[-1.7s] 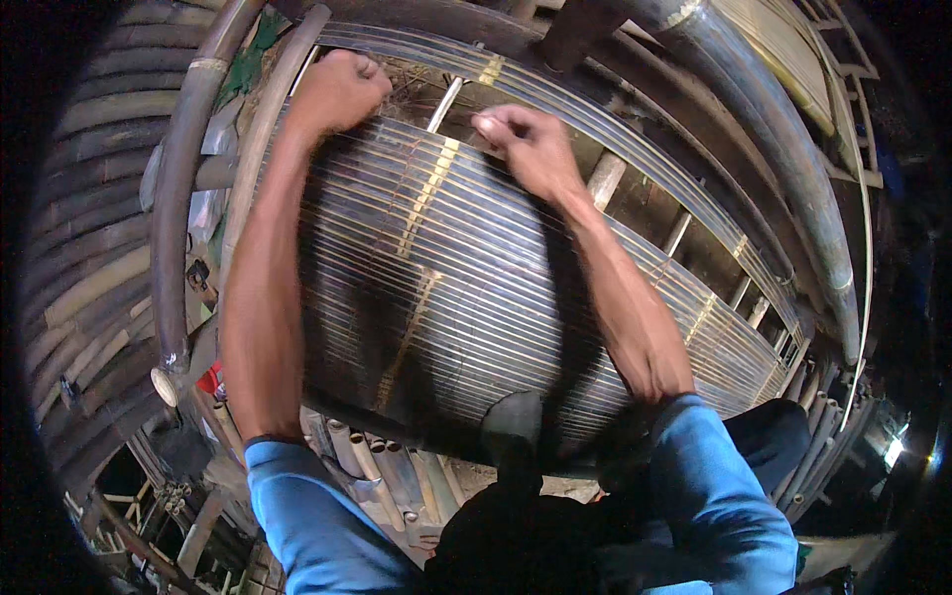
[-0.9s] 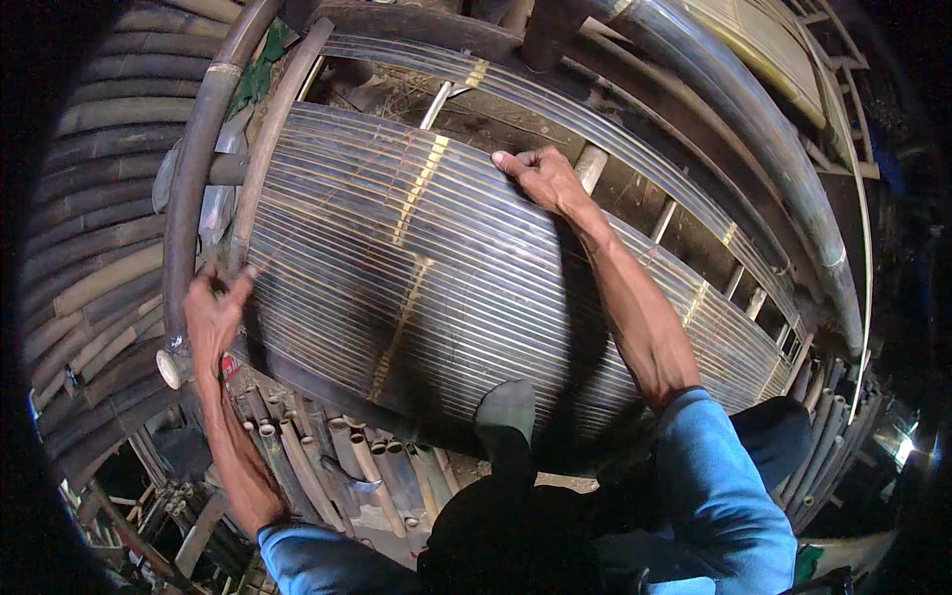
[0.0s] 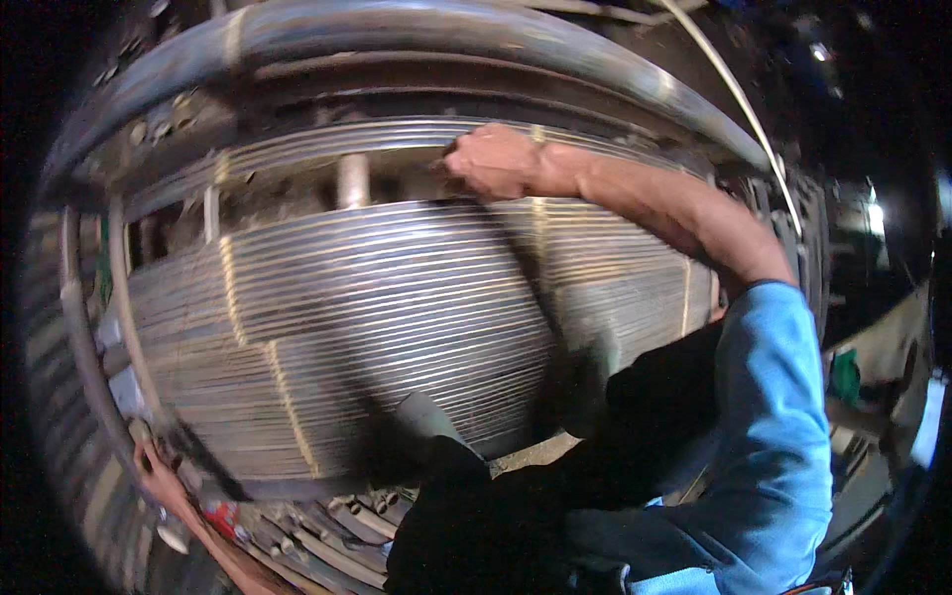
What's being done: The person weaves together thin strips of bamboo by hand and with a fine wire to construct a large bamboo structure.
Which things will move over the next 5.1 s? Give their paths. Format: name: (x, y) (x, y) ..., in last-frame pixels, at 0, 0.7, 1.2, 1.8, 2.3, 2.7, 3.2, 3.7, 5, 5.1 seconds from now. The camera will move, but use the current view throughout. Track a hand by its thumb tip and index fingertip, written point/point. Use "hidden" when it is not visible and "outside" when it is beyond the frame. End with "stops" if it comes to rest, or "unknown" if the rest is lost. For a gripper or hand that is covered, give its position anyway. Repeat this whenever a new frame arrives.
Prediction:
thin copper wire: hidden (577, 249) (597, 261) (605, 202) (599, 175) (547, 215) (552, 205) (582, 198) (565, 207) (567, 212)
left hand: (140, 436)/(141, 431) (427, 297)/(398, 272) (612, 275)/(590, 245) (558, 164)/(547, 161) (520, 173)/(517, 172) (540, 182)/(529, 183) (540, 185)/(541, 195) (568, 183)/(563, 162) (572, 207)/(565, 228) (576, 220)/(566, 241)
right hand: (448, 183)/(452, 175) (571, 220)/(563, 214) (602, 254)/(591, 236) (639, 188)/(629, 180) (674, 178)/(670, 162) (568, 187)/(553, 175) (567, 191)/(561, 191) (607, 190)/(597, 196) (564, 188)/(555, 194) (565, 190)/(557, 198)

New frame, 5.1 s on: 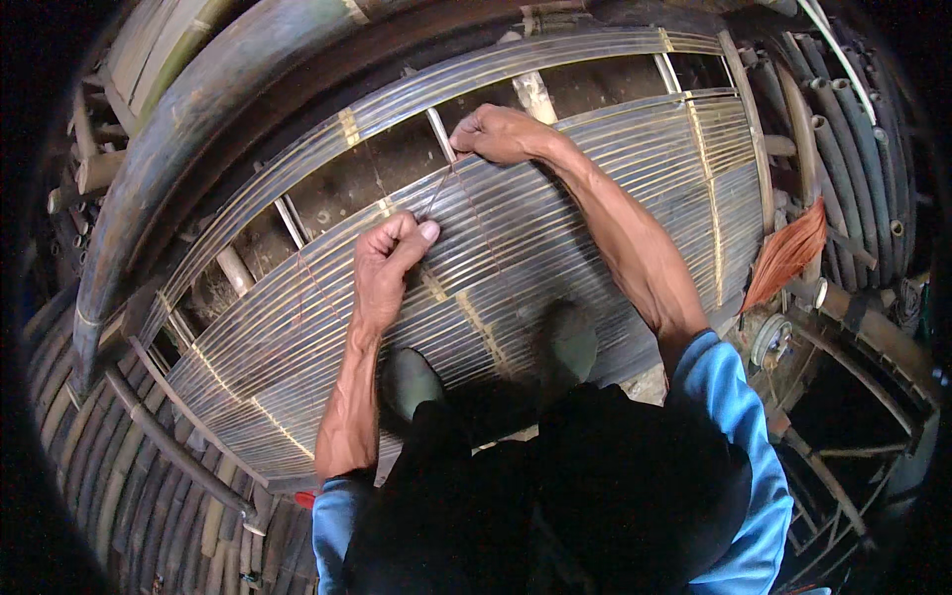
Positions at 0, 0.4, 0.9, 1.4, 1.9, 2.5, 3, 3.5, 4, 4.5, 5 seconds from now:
thin copper wire: (443, 184) (449, 181) (429, 138) (438, 138) (444, 159) (434, 167) (463, 153) (450, 178) (451, 199) (451, 196) (459, 213)
left hand: (419, 217)/(416, 251) (429, 212)/(411, 249) (435, 175)/(435, 170) (427, 156)/(423, 165) (366, 160)/(359, 198) (413, 164)/(415, 176) (433, 175)/(417, 210) (443, 199)/(444, 213) (439, 211)/(431, 218) (414, 223)/(399, 256) (447, 250)/(416, 288)
right hand: (456, 141)/(459, 150) (458, 140)/(458, 140) (444, 109)/(446, 117) (425, 94)/(430, 100) (473, 126)/(478, 119) (453, 159)/(464, 152) (482, 123)/(491, 122) (446, 154)/(468, 148) (464, 201)/(469, 201) (475, 189)/(489, 198) (497, 204)/(490, 212)

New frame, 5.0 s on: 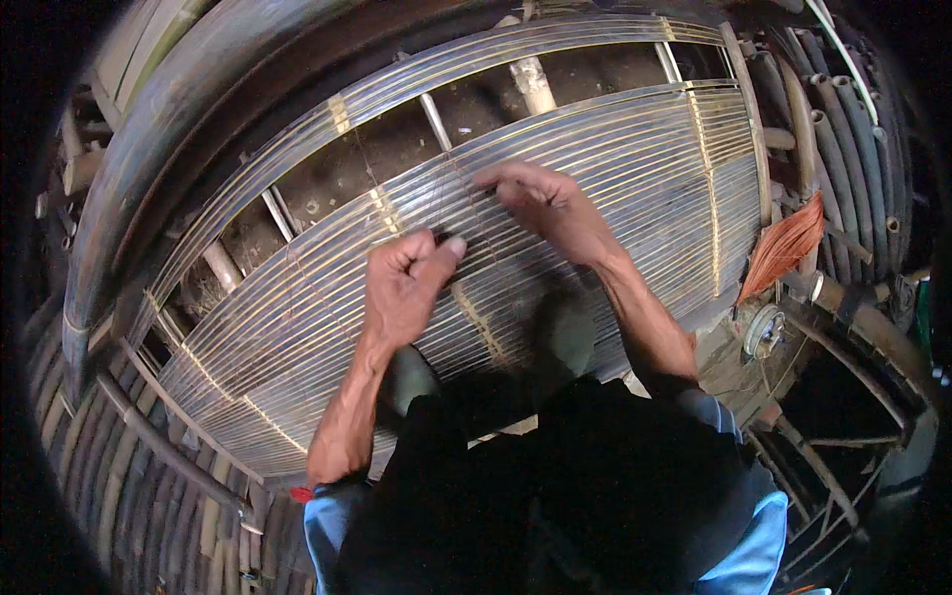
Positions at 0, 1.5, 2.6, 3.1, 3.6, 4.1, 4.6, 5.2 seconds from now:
thin copper wire: (458, 201) (438, 342) (446, 154) (467, 143) (415, 214) (413, 201) (432, 174) (415, 208)
left hand: (445, 239)/(413, 279) (372, 331)/(379, 325) (425, 122)/(420, 129) (450, 159)/(443, 121) (409, 272)/(405, 262) (380, 213)/(352, 196) (395, 217)/(412, 241) (338, 237)/(375, 278)
right hand: (498, 191)/(490, 200) (537, 383)/(529, 376) (451, 128)/(444, 124) (485, 117)/(487, 115) (448, 172)/(430, 166) (451, 230)/(441, 221) (446, 106)/(456, 95) (419, 178)/(428, 145)

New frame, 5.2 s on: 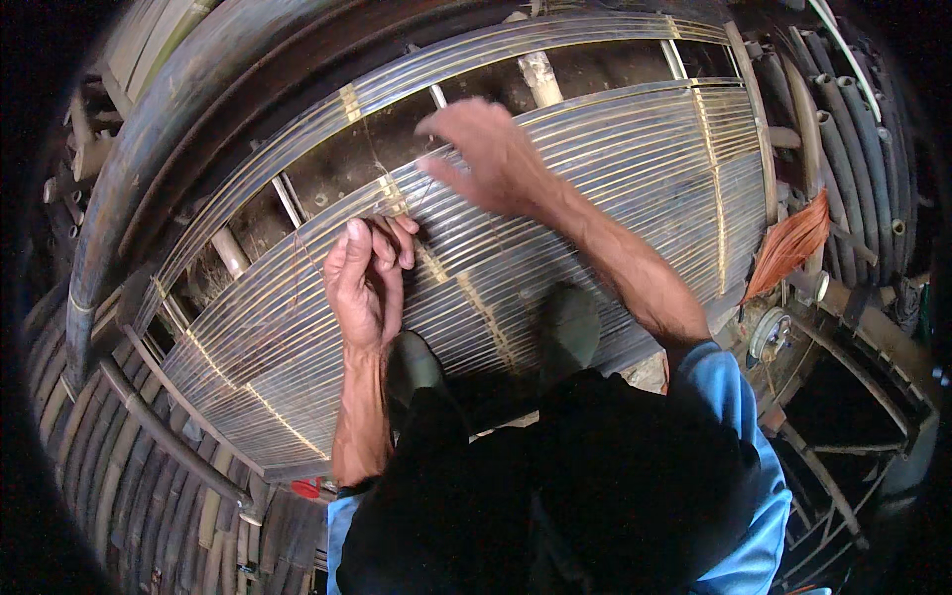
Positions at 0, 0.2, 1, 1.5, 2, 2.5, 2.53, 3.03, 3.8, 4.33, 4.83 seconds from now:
thin copper wire: (421, 193) (406, 211) (462, 229) hidden hidden hidden hidden hidden hidden hidden hidden
thin copper wire: hidden hidden hidden hidden (694, 131) (683, 129) (682, 129) (696, 146) (726, 73) (638, 73) (662, 65)
left hand: (344, 220)/(380, 261) (323, 211)/(356, 261) (506, 303)/(504, 297) (493, 290)/(484, 292) (492, 305)/(470, 295) (565, 182)/(553, 134) (583, 182)/(571, 135) (688, 133)/(685, 109) (685, 59)/(676, 60) (629, 69)/(620, 71) (641, 70)/(642, 74)
right hand: (426, 167)/(434, 136) (420, 212)/(436, 187) (374, 159)/(381, 151) (611, 111)/(619, 100) (694, 139)/(703, 136) (690, 136)/(697, 139) (689, 134)/(696, 139) (699, 161)/(703, 157) (785, 120)/(772, 117) (658, 42)/(650, 66) (687, 47)/(676, 40)

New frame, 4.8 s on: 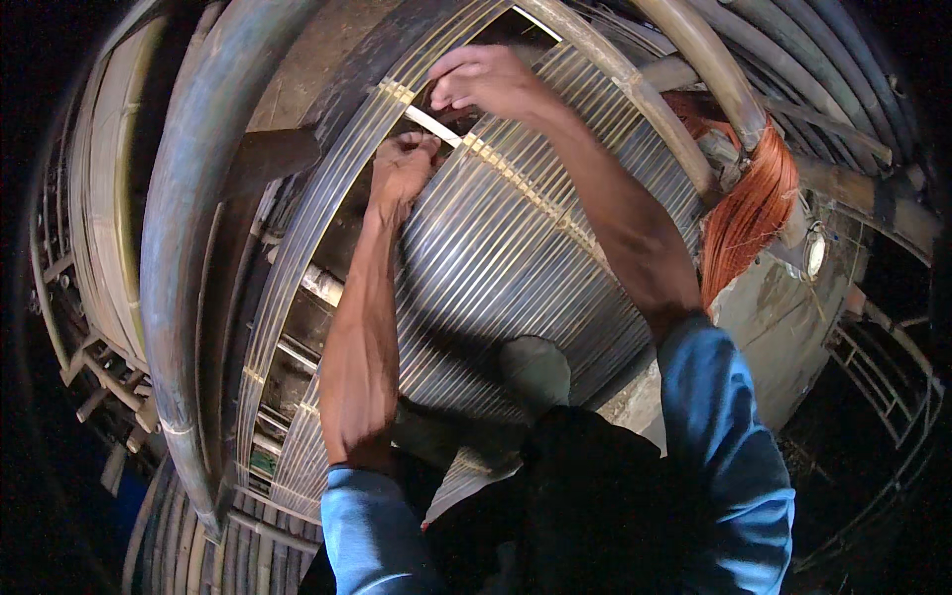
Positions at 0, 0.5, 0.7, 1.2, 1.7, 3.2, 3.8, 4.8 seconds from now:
thin copper wire: (445, 119) (560, 158) (537, 133) (504, 242) (527, 413) hidden (471, 163) (433, 163)
left hand: (431, 143)/(438, 142) (474, 154)/(433, 106) (481, 181)/(473, 124) (537, 392)/(526, 380) (550, 518)/(547, 511) (352, 309)/(342, 307) (341, 301)/(334, 297) (394, 185)/(401, 182)
right hand: (448, 78)/(438, 73) (720, 166)/(674, 109) (625, 130)/(594, 98) (505, 182)/(498, 156) (527, 398)/(562, 348) (431, 105)/(440, 76) (478, 168)/(493, 141) (549, 140)/(547, 127)

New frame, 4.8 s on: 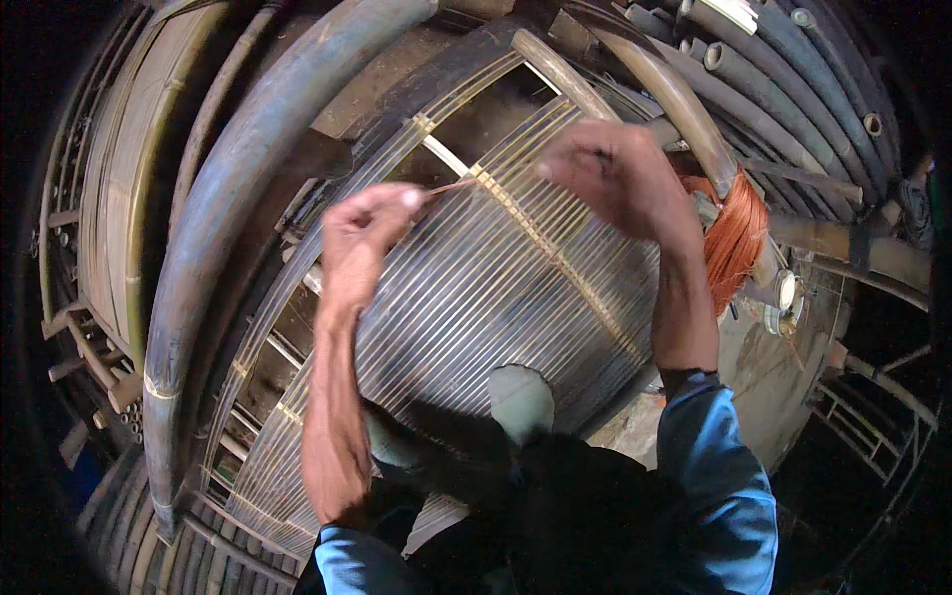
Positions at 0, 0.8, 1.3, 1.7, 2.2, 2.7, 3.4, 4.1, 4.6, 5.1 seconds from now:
thin copper wire: (458, 184) (452, 171) (464, 147) (481, 155) (545, 169) (523, 168) (479, 166) (509, 185) (543, 204) (526, 197)
left hand: (422, 199)/(426, 200) (440, 175)/(452, 176) (442, 177)/(446, 176) (431, 176)/(433, 171) (460, 171)/(455, 155) (483, 167)/(481, 160) (453, 169)/(458, 159) (457, 166)/(460, 154) (445, 170)/(443, 141) (474, 220)/(485, 162)
right hand: (551, 173)/(550, 164) (449, 149)/(453, 150) (478, 129)/(486, 127) (523, 122)/(521, 132) (639, 171)/(633, 167) (582, 147)/(588, 116) (498, 147)/(496, 141) (546, 199)/(543, 193) (625, 222)/(619, 233) (559, 192)/(558, 193)

